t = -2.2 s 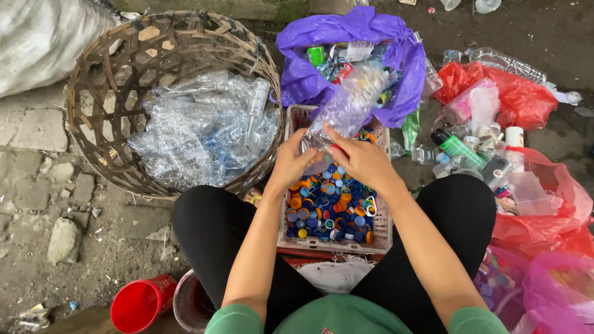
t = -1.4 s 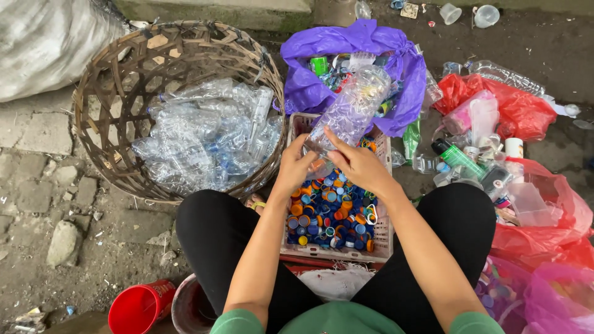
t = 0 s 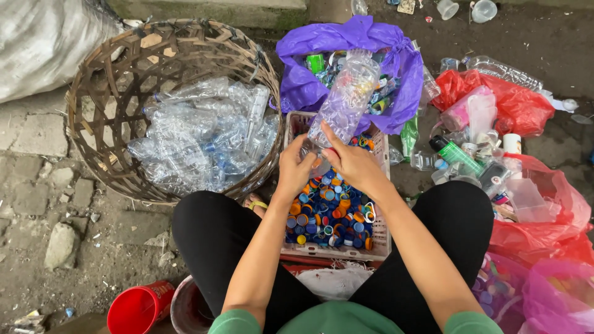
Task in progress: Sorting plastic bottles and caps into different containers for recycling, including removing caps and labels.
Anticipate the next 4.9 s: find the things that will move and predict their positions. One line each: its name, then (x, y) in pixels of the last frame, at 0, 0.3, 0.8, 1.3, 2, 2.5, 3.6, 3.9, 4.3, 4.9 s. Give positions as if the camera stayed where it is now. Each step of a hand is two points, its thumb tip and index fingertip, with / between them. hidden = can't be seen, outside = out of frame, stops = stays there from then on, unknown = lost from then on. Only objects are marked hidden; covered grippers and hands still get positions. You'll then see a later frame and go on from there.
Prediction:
large clear plastic bottle: (344, 104) (339, 103) (342, 103) (338, 104) (339, 104) (332, 107) (328, 112) (337, 110) (342, 117) (311, 110)
red utility knife: (332, 153) (331, 154) (328, 152) (331, 153) hidden hidden (383, 144) (387, 128) (380, 121) (388, 131)
left hand: (312, 156)/(315, 136) (309, 155)/(315, 138) (311, 156)/(313, 140) (316, 155)/(318, 141) (315, 155)/(314, 141) (313, 150)/(311, 136) (303, 147)/(301, 137) (311, 146)/(307, 137) (314, 152)/(312, 140) (297, 136)/(277, 109)
right hand: (327, 151)/(325, 124) (326, 146)/(329, 118) (323, 151)/(326, 120) (328, 140)/(334, 115) (323, 149)/(311, 131) (336, 139)/(329, 117) (391, 110)/(364, 123) (380, 117)/(391, 116) (369, 121)/(379, 113) (400, 111)/(383, 112)

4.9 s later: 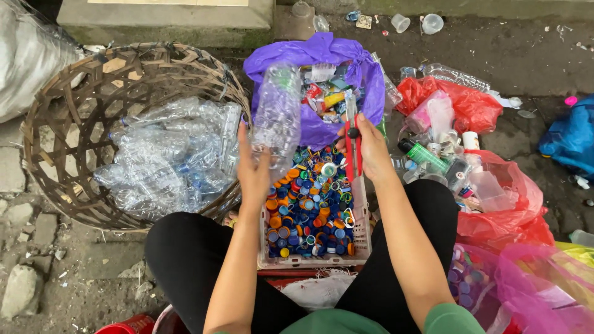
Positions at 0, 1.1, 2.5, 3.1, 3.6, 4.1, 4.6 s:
large clear plastic bottle: (277, 121) (334, 174) (317, 171) (317, 128) (296, 114) (300, 113) (308, 112)
red utility knife: (353, 135) (328, 163) (304, 163) (333, 133) (327, 141) (329, 134) (345, 123)
left hand: (265, 147)/(243, 121) (326, 188)/(314, 190) (308, 181)/(298, 183) (301, 164)/(302, 160) (275, 149)/(273, 149) (265, 145)/(276, 160) (286, 150)/(288, 152)
right hand: (361, 116)/(346, 118) (329, 133)/(335, 115) (381, 106)/(379, 101) (323, 130)/(333, 124) (307, 140)/(326, 130) (309, 139)/(326, 130) (326, 130)/(342, 121)

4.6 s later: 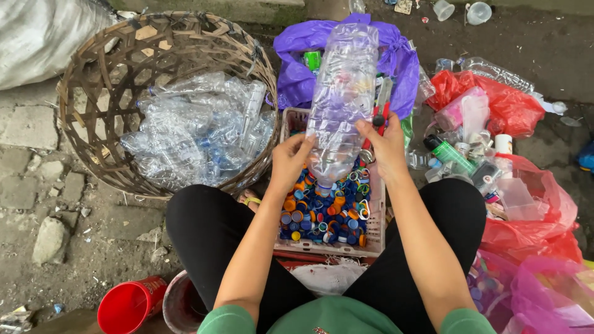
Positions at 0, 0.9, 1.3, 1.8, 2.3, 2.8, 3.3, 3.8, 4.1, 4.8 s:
large clear plastic bottle: (342, 102) (280, 119) (272, 122) (270, 118) (271, 119) (270, 119) (268, 120) (276, 112) (286, 120) (291, 121)
red utility knife: (379, 117) (394, 112) (320, 150) (319, 143) (326, 139) (329, 137) (329, 136) (372, 129) (348, 134) (346, 136)
left hand: (314, 139)/(316, 140) (299, 129)/(291, 121) (279, 124)/(275, 126) (274, 123)/(275, 127) (276, 126)/(275, 128) (279, 125)/(276, 129) (281, 125)/(278, 128) (279, 123)/(276, 126) (300, 127)/(296, 129) (313, 131)/(307, 132)
right hand: (358, 122)/(375, 114) (388, 108)/(389, 113) (313, 158)/(323, 154) (313, 148)/(326, 147) (322, 143)/(330, 147) (323, 142)/(335, 145) (324, 139)/(330, 143) (352, 131)/(362, 128) (327, 139)/(333, 130) (331, 137)/(338, 138)

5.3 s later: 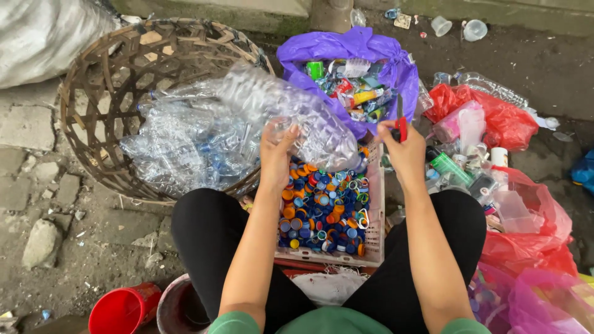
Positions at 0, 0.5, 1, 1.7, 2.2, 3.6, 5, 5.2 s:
large clear plastic bottle: (292, 117) (299, 108) (299, 116) (317, 171) (334, 201) (293, 115) (290, 158) (289, 157)
red utility knife: (400, 126) (358, 149) (355, 150) (368, 145) (364, 151) (361, 150) (334, 145) (332, 144)
left hand: (295, 126)/(281, 120) (307, 131)/(299, 129) (309, 137)/(300, 136) (318, 143)/(302, 141) (338, 160)/(327, 161) (249, 121)/(250, 122) (270, 126)/(265, 119) (273, 128)/(261, 117)
right hand: (377, 129)/(380, 125) (336, 153)/(344, 138) (327, 155)/(337, 148) (351, 144)/(355, 132) (341, 157)/(350, 149) (363, 128)/(356, 140) (332, 155)/(330, 133) (329, 153)/(328, 132)

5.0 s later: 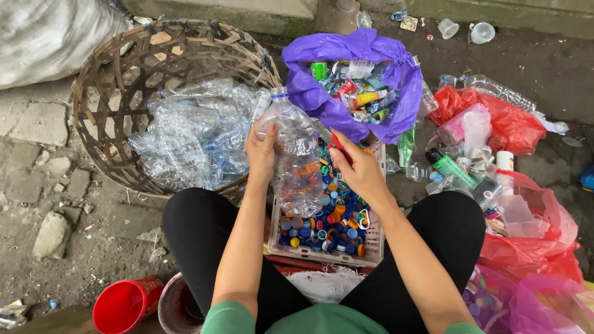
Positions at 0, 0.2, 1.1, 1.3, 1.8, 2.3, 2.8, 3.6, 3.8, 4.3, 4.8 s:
large clear plastic bottle: (293, 156) (292, 155) (298, 142) (307, 144) (335, 160) (341, 133) (330, 125) (299, 126) (309, 143) (293, 182) (291, 190)
red utility knife: (336, 143) (334, 142) (352, 147) (361, 154) (389, 138) (422, 127) (357, 157) (340, 162) (352, 147) (326, 152) (328, 142)
left hand: (275, 124)/(271, 118) (277, 126)/(266, 115) (258, 120)/(256, 118) (267, 119)/(266, 118) (304, 157)/(288, 135) (322, 156)/(311, 154) (314, 157)/(309, 164) (283, 137)/(289, 149) (293, 147)/(289, 160) (291, 137)/(285, 144) (307, 152)/(298, 159)
right hand: (334, 152)/(332, 132) (331, 151)/(331, 130) (327, 165)/(346, 146) (342, 167)/(351, 151) (374, 160)/(388, 145) (403, 137)/(418, 135) (338, 149)/(345, 156) (323, 159)/(334, 170) (333, 141)/(340, 139) (312, 159)/(318, 162) (314, 160)/(323, 134)

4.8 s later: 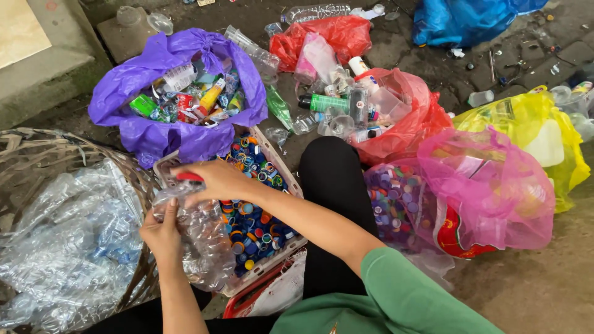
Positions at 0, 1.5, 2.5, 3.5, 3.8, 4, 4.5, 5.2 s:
large clear plastic bottle: (197, 237) outside hidden hidden hidden hidden hidden hidden
red utility knife: (186, 176) (262, 88) (374, 182) (403, 123) (337, 163) (301, 157) (222, 117) (210, 113)
purple plastic bag of labels: (180, 95) (180, 95) (180, 95) (180, 95) (180, 95) (180, 95) (176, 87) (164, 83)
clear plastic cup: hidden hidden (327, 169) (380, 103) (370, 113) stops
left hand: (176, 198)/(174, 210) (92, 227)/(90, 223) (138, 225)/(135, 225) (154, 218)/(148, 221) (166, 219)/(157, 226) (169, 220)/(160, 227) (163, 224)/(152, 229) (166, 219)/(155, 224)
right hand: (183, 206)/(176, 171) (256, 106)/(262, 88) (362, 191)/(368, 188) (384, 131)/(405, 112) (327, 171)/(332, 165) (295, 167)/(295, 165) (209, 126)/(211, 118) (216, 126)/(215, 107)

